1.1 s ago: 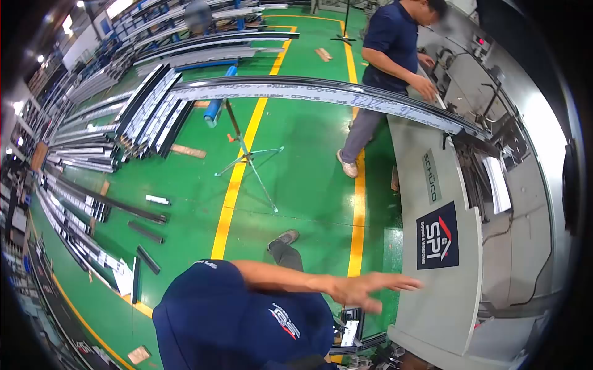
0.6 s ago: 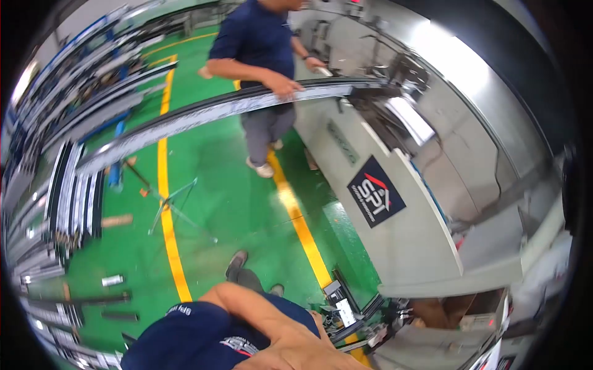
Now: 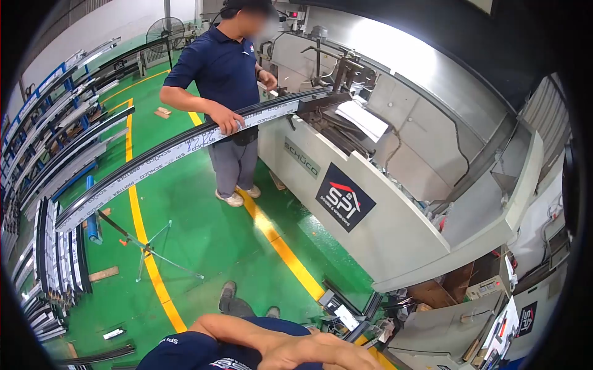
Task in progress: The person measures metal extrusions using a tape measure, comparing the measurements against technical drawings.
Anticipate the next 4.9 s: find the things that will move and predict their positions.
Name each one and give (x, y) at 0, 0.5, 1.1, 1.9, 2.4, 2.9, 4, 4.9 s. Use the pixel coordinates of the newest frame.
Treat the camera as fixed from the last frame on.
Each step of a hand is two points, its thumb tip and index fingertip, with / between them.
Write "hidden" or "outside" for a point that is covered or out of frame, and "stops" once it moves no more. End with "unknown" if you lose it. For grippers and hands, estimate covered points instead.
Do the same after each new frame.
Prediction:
left hand: outside (227, 366)/(304, 339) outside/(405, 359) outside (305, 366)/(334, 359) (251, 358)/outside (254, 312)/(250, 308) (267, 310)/(263, 304)

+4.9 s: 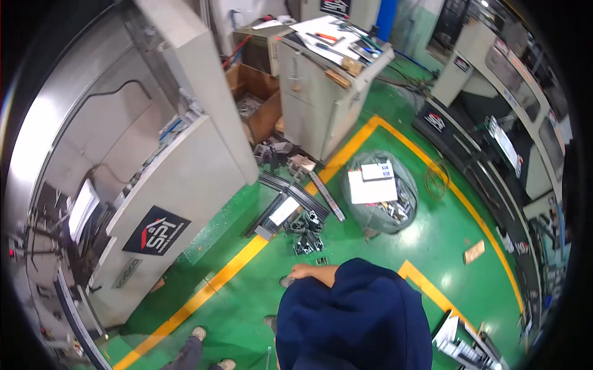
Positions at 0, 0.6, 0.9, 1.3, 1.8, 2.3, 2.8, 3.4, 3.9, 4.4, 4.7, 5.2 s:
yellow tape measure: hidden hidden hidden hidden hidden hidden hidden hidden (523, 156) (510, 233) (495, 240) (445, 298)
left hand: (271, 320)/(267, 320) (263, 335)/(258, 327) (257, 328)/(259, 318) (315, 327)/(310, 327) (431, 295)/(426, 290) (462, 219)/(457, 221) (462, 215)/(455, 219) (491, 216)/(486, 222) (497, 206)/(490, 210) (509, 240)/(504, 241) (498, 298)/(492, 300) (435, 295)/(416, 303)
right hand: (287, 279)/(292, 276) (336, 335)/(333, 326) (365, 364)/(365, 368) (382, 366)/(379, 365) (439, 319)/(437, 317) (483, 243)/(481, 241) (513, 191)/(508, 195) (517, 169)/(515, 166) (524, 153)/(521, 153) (516, 234)/(509, 237) (497, 243)/(492, 246) (458, 306)/(457, 301)

